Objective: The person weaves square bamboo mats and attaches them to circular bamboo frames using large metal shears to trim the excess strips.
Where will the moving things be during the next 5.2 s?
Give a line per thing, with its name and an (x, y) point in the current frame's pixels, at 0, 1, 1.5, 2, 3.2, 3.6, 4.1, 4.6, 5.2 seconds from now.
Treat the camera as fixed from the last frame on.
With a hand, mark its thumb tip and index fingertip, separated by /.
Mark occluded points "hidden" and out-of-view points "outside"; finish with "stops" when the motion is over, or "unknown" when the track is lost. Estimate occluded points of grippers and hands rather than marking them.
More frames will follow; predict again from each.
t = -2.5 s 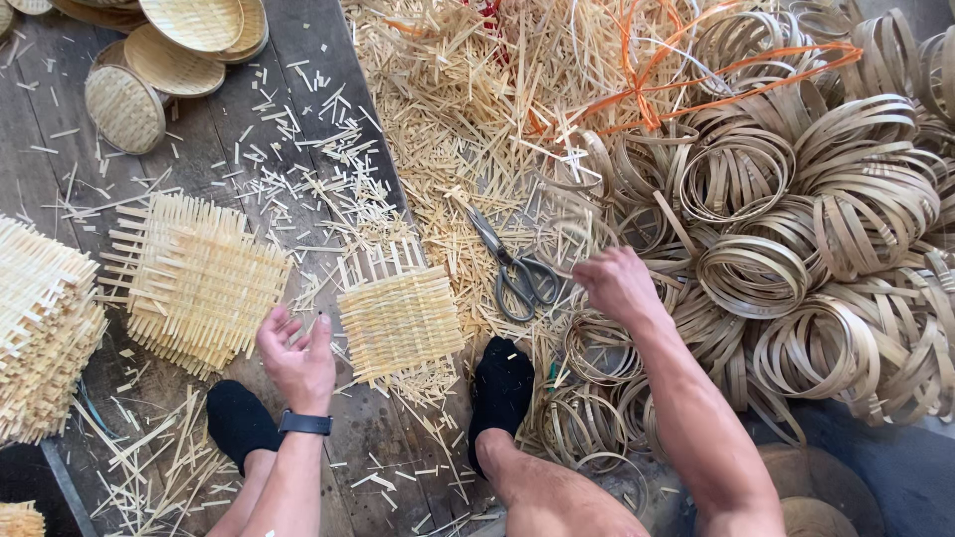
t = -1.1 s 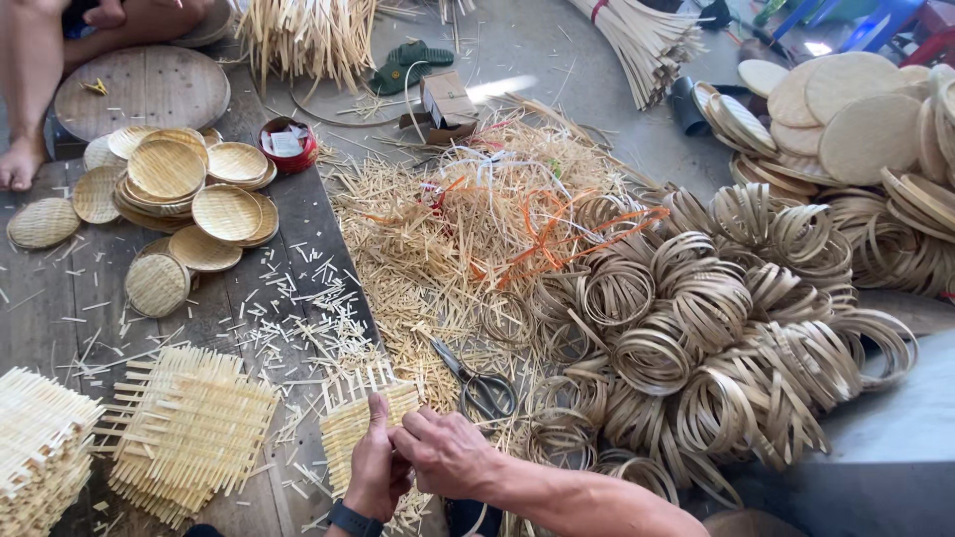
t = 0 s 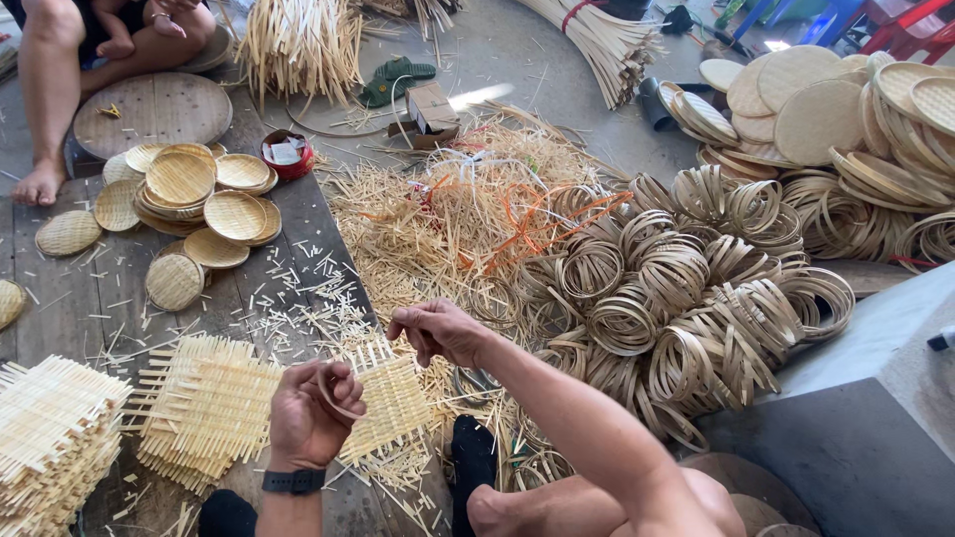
square woven bamboo mat: (382, 400) (382, 400) (382, 400) (382, 400) (382, 400) (382, 400) (363, 398) (359, 396) (367, 415)
thin bamboo ring: (339, 392) (372, 413) (370, 419) (373, 414) (378, 425) (377, 431) (386, 418) (384, 424) (382, 431)
left hand: (319, 359)/(335, 375) (316, 384)/(332, 395) (334, 396)/(330, 419) (343, 424)/(339, 424) (345, 434)/(337, 428) (343, 439)/(336, 434) (371, 393)/(369, 383) (369, 396)/(366, 399) (368, 410)/(363, 401)
right hand: (398, 311)/(395, 336) (400, 368)/(394, 370) (386, 373)/(405, 392) (400, 397)/(406, 387) (402, 408)/(405, 403) (402, 410)/(405, 403) (387, 453)/(385, 470) (388, 391)/(398, 395) (430, 359)/(440, 374)

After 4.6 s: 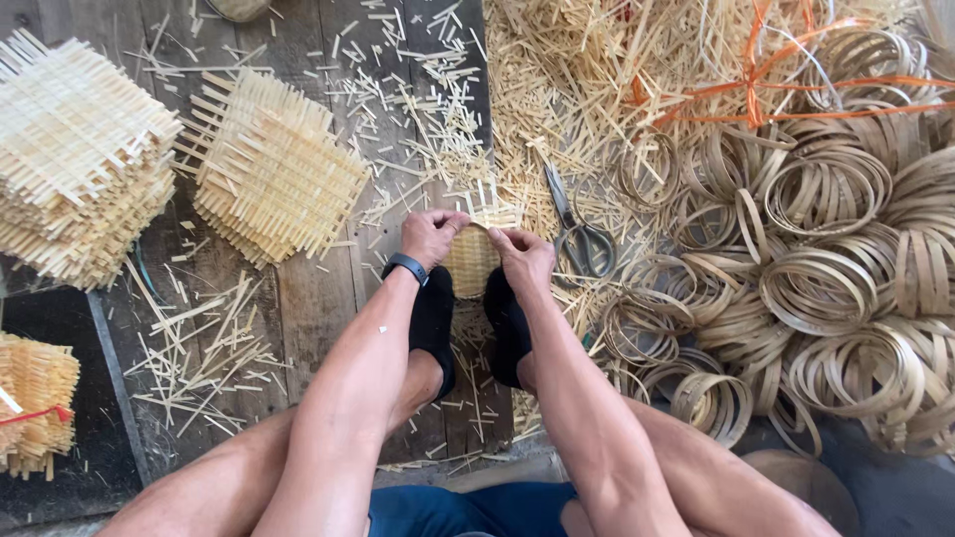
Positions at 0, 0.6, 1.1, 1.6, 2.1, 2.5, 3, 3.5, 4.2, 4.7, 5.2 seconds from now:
square woven bamboo mat: (473, 257) (470, 264) (457, 275) (454, 269) (455, 236) (448, 239) (448, 240) (461, 246) (469, 246) (465, 246) (461, 250)
thin bamboo ring: (473, 260) (468, 263) (453, 268) (446, 271) (447, 241) (443, 246) (445, 247) (458, 253) (464, 251) (459, 252) (455, 256)
round wooden mold with block handle: hidden hidden (453, 268) (448, 271) (449, 241) (444, 247) (446, 250) (459, 256) (466, 255) (460, 253) (458, 259)
large metal shears: (571, 225) (571, 225) (571, 225) (571, 225) (571, 225) (564, 236) (566, 279) (538, 258) stops
left hand: (465, 218)/(460, 218) (460, 236)/(456, 220) (460, 298)/(482, 288) (460, 288)/(453, 246) (458, 261)/(456, 216) (460, 252)/(443, 211) (468, 255)/(430, 241) (479, 262)/(445, 245) (476, 268)/(456, 236) (477, 272)/(463, 239) (475, 276)/(452, 239)
right hand: (493, 231)/(500, 237) (563, 223)/(563, 242) (579, 285)/(587, 274) (580, 296)/(578, 278) (643, 229)/(640, 226) (567, 275)/(593, 248) (556, 313)/(579, 299) (535, 286)/(563, 260) (564, 269)/(573, 258) (566, 270)/(579, 265) (552, 273)/(572, 263)

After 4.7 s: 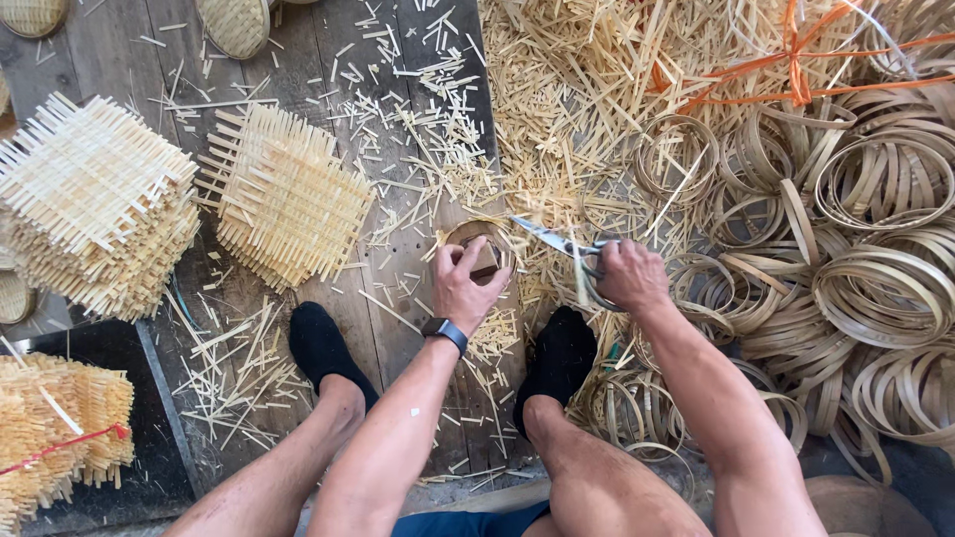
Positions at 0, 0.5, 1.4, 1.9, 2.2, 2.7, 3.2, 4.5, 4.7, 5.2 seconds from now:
square woven bamboo mat: (477, 251) (475, 255) (477, 260) (479, 263) (480, 265) (486, 268) (486, 273) (489, 290) (485, 291) (475, 279)
thin bamboo ring: (477, 254) (475, 258) (477, 263) (479, 266) (480, 268) (486, 271) (486, 275) (489, 290) (485, 291) (475, 279)
round wooden mold with block handle: (479, 255) (478, 261) (478, 265) (479, 267) (481, 268) (489, 272) (489, 276) (489, 286) (485, 287) (475, 275)
large metal shears: (571, 249) (562, 251) (556, 255) (554, 254) (550, 256) (543, 257) (548, 257) (574, 229) stops
left hand: (497, 273)/(480, 241) (496, 277)/(471, 241) (488, 283)/(473, 247) (502, 282)/(492, 251) (488, 283)/(499, 254) (478, 292)/(497, 258) (476, 292)/(503, 271) (459, 270)/(462, 270) (467, 310)/(472, 299) (457, 280)/(452, 257)
right hand: (597, 264)/(612, 257) (581, 269)/(604, 257) (585, 271)/(602, 259) (585, 269)/(602, 255) (581, 267)/(597, 253) (578, 276)/(591, 257) (580, 271)/(597, 261) (521, 290)/(521, 293) (513, 294)/(516, 298) (527, 268)/(544, 252)

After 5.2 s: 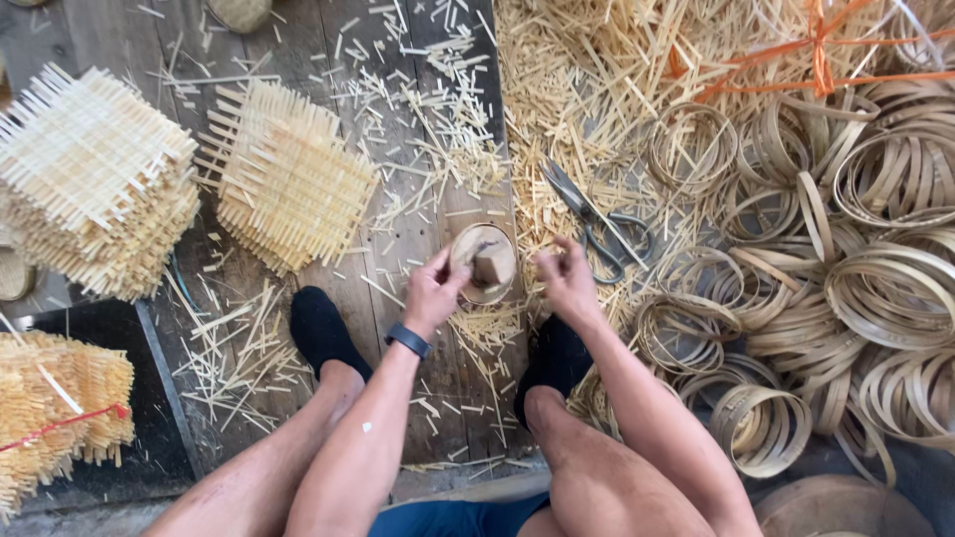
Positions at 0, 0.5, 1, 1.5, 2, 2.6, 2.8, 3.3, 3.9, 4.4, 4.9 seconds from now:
square woven bamboo mat: (483, 265) (459, 264) (197, 28) hidden hidden hidden hidden hidden hidden hidden hidden
thin bamboo ring: (483, 265) (459, 264) (197, 28) hidden hidden hidden hidden hidden hidden hidden hidden
round wooden mold with block handle: (483, 261) (496, 256) (512, 274) (484, 269) (479, 261) hidden hidden hidden hidden hidden hidden
square woven bamboo mat: (297, 179) (297, 179) (297, 179) (297, 179) (294, 167) (480, 255) (475, 254) (474, 256) (462, 258) (457, 260) (496, 267)
left hand: (465, 266)/(461, 242) (479, 244)/(483, 240) (294, 136)/(331, 158) (468, 260)/(454, 243) (358, 237)/(330, 210) (463, 320)/(470, 287) (451, 280)/(418, 239) (440, 261)/(433, 252) (438, 264)/(429, 249) (435, 264)/(425, 246) (407, 249)/(383, 233)
right hand: (538, 257)/(556, 240) (499, 274)/(502, 275) (534, 268)/(521, 273) (508, 262)/(502, 255) (507, 261)/(498, 266) (513, 258)/(516, 248) (508, 256)/(511, 244) (512, 255)/(523, 239) (512, 260)/(520, 248) (510, 260)/(523, 247) (678, 286)/(705, 282)

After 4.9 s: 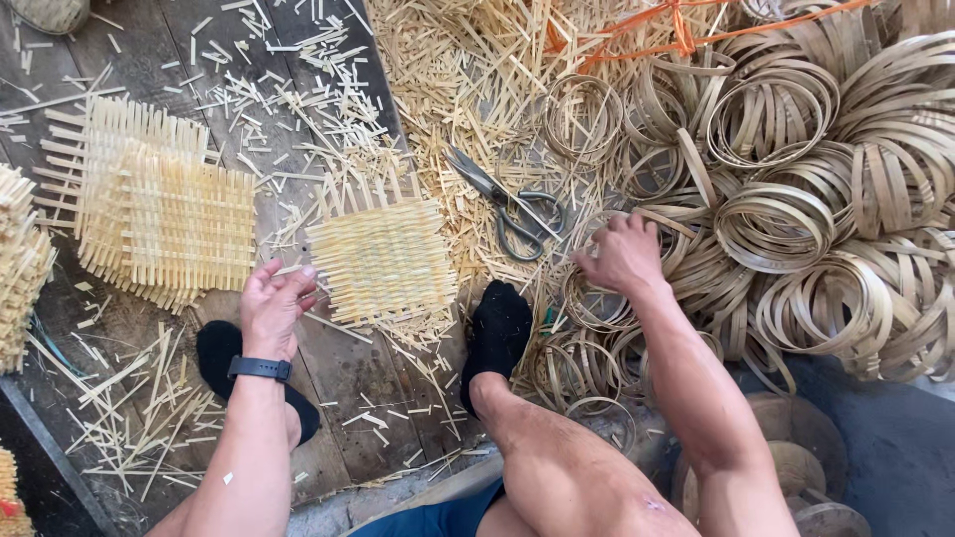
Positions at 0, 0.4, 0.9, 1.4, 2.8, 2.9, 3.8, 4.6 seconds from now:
thin bamboo ring: hidden (600, 213) (514, 308) (493, 383) (410, 278) (403, 278) (414, 231) (422, 238)
left hand: (308, 273)/(280, 262) (317, 256)/(300, 244) (467, 270)/(488, 268) (400, 239)/(431, 323) (336, 222)/(350, 254) (325, 221)/(347, 246) (374, 236)/(366, 228) (384, 238)/(375, 235)
right hand: (578, 254)/(601, 245) (612, 229)/(607, 222) (535, 307)/(558, 257) (466, 333)/(460, 313) (479, 217)/(462, 242) (459, 261)/(454, 250) (451, 219)/(455, 211) (454, 227)/(459, 218)

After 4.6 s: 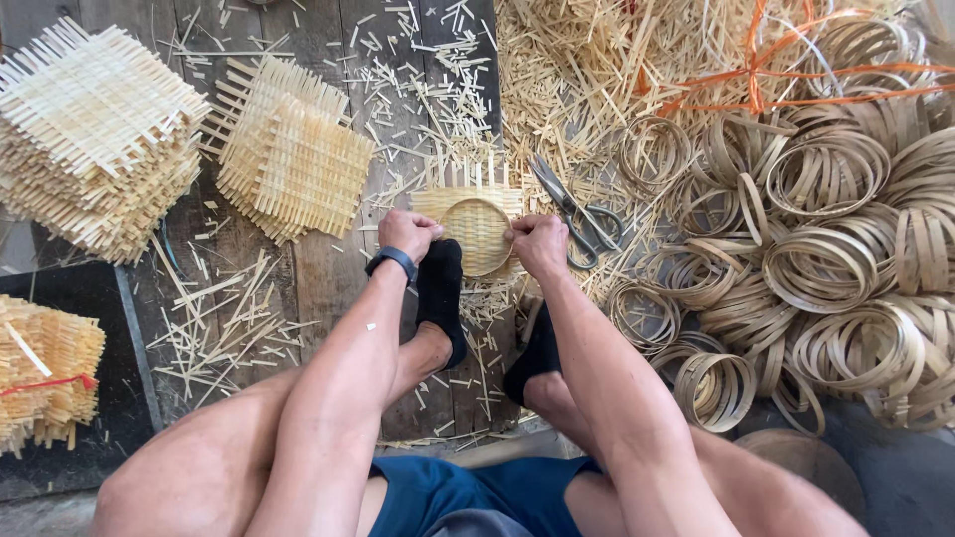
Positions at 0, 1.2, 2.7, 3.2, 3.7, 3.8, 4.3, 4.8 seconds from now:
large metal shears: (571, 209) (571, 209) (566, 217) (563, 256) (528, 241) (529, 237) (532, 232) (524, 227)
square woven bamboo mat: (469, 227) (489, 223) (495, 221) (470, 200) (470, 204) (472, 206) (483, 205) (485, 209)
thin bamboo ring: (475, 237) (478, 232) (468, 239) (458, 228) (460, 232) (460, 233) (470, 237) (472, 240)
left hand: (439, 231)/(431, 226) (480, 189)/(475, 189) (476, 264)/(475, 226) (462, 251)/(470, 219) (481, 247)/(465, 220) (480, 246)/(450, 223) (476, 258)/(472, 223) (483, 265)/(478, 231)
right hand: (508, 232)/(513, 224) (491, 254)/(483, 277) (578, 263)/(591, 229) (554, 274)/(573, 270) (552, 266)/(561, 250) (549, 261)/(561, 240) (543, 259)/(566, 234) (544, 250)/(560, 227)

